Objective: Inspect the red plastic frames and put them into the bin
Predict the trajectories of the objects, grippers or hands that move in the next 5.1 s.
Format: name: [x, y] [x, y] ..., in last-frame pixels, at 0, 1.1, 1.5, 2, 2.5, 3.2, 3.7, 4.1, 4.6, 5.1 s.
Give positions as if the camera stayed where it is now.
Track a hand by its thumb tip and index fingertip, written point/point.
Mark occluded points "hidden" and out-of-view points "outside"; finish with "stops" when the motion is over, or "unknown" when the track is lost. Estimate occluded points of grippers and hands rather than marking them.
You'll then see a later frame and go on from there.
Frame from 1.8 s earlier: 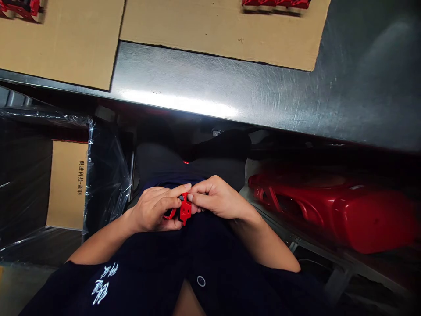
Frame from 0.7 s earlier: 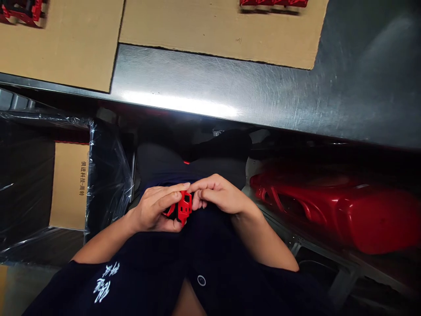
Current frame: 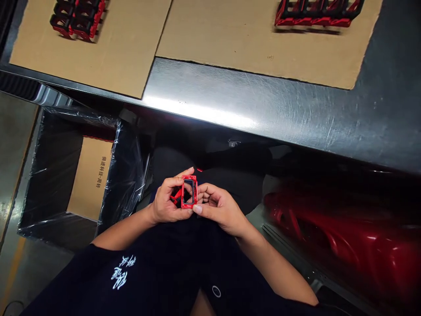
red and black plastic frame: [189, 191] [124, 169] [102, 154] [109, 148] stops
red and black plastic frame: [176, 197] [105, 171] [124, 172] [151, 173] [184, 174] [196, 182] [197, 186] [198, 189] [196, 176] [196, 181]
left hand: [195, 212]/[185, 182] [120, 174]/[120, 161] [105, 151]/[103, 153] [96, 142]/[98, 145] [184, 164]/[191, 158] [193, 196]/[199, 165] [195, 200]/[203, 168] [194, 201]/[204, 168] [190, 191]/[195, 157] [201, 197]/[195, 162]
right hand: [190, 211]/[191, 198] [177, 195]/[177, 183] [186, 180]/[189, 178] [185, 183]/[189, 181] [181, 188]/[186, 182] [196, 195]/[195, 182] [200, 198]/[199, 188] [212, 181]/[200, 195] [194, 193]/[193, 190] [193, 195]/[189, 195]

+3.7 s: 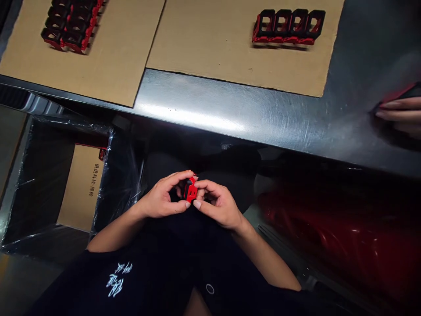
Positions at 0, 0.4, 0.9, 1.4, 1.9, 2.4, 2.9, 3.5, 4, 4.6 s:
red and black plastic frame: [190, 190] [191, 193] [188, 180] [188, 186] [190, 188] [189, 189] [194, 196] [195, 187] [184, 194] [184, 201]
left hand: [189, 204]/[195, 173] [188, 205]/[196, 173] [183, 196]/[186, 162] [194, 200]/[187, 167] [191, 198]/[186, 169] [193, 197]/[173, 185] [200, 213]/[171, 178] [192, 205]/[177, 164] [188, 215]/[187, 179] [195, 212]/[168, 190]
right hand: [193, 202]/[192, 192] [203, 184]/[193, 199] [187, 197]/[186, 194] [187, 199]/[183, 199] [201, 190]/[196, 184] [186, 195]/[187, 185] [202, 193]/[196, 186] [194, 189]/[191, 183] [193, 196]/[183, 194] [189, 199]/[181, 195]

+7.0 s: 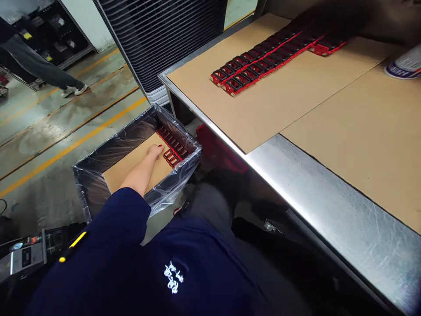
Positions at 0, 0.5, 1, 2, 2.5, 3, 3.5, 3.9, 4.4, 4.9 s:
red and black plastic frame: outside outside outside outside [257, 268] [250, 267] [244, 266] [245, 266] [247, 260] [252, 266]
red and black plastic frame: hidden hidden hidden outside [292, 293] [293, 304] [284, 291] [284, 290] [281, 287] [282, 281]
left hand: [164, 148]/[161, 149] [168, 144]/[164, 144] [233, 202]/[236, 197] [286, 272]/[283, 243] [270, 261]/[265, 260] [267, 259]/[252, 256] [261, 289]/[260, 269] [259, 294]/[261, 270] [248, 270]/[269, 264] [258, 300]/[274, 247]

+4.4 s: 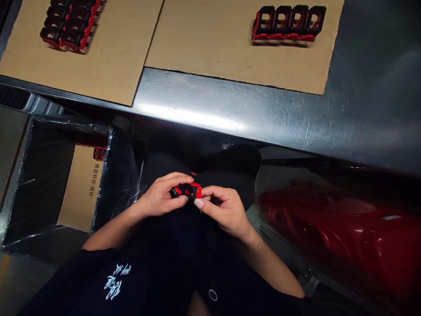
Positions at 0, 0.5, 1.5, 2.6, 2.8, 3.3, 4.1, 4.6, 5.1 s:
red and black plastic frame: [176, 191] [174, 193] [179, 198] [175, 199] [174, 201] [175, 200] [174, 199] [174, 196] [176, 193]
red and black plastic frame: [192, 190] [188, 187] [192, 192] [187, 196] [186, 199] [186, 197] [184, 194] [184, 190] [184, 187]
left hand: [186, 196]/[194, 180] [193, 210]/[188, 167] [194, 201]/[179, 185] [193, 211]/[189, 175] [195, 217]/[184, 179] [194, 219]/[182, 176] [193, 217]/[183, 175] [190, 212]/[180, 171] [193, 206]/[180, 168]
right hand: [194, 201]/[194, 202] [191, 202]/[188, 203] [193, 199]/[191, 192] [194, 196]/[192, 190] [194, 201]/[187, 194] [193, 202]/[186, 198] [189, 206]/[188, 195] [192, 201]/[192, 190] [188, 200]/[190, 188]

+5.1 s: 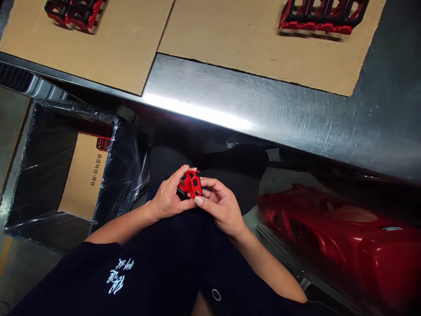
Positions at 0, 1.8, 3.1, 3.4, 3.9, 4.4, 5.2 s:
red and black plastic frame: [182, 190] hidden [201, 181] [200, 181] [201, 188] [199, 187] [195, 181]
red and black plastic frame: [193, 184] hidden [96, 141] stops
right hand: [195, 198]/[197, 185] [181, 180]/[182, 176] [192, 196]/[197, 194] [196, 196]/[199, 191] [218, 173]/[208, 185] [208, 193]/[201, 194] [195, 196]/[196, 195]

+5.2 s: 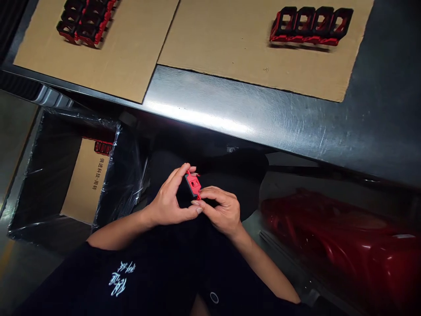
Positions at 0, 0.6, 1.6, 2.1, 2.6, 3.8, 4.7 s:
red and black plastic frame: [193, 184] [193, 187] [196, 194] [198, 197] [197, 197] [191, 195] [196, 205]
left hand: [198, 207]/[190, 162] [199, 203]/[192, 169] [195, 200]/[175, 193] [198, 207]/[181, 180] [199, 216]/[184, 171] [199, 213]/[191, 175] [199, 212]/[200, 189]
right hand: [193, 199]/[194, 198] [205, 194]/[201, 189] [195, 201]/[193, 191] [202, 197]/[195, 191] [203, 194]/[196, 199] [204, 192]/[198, 185] [202, 201]/[196, 210]

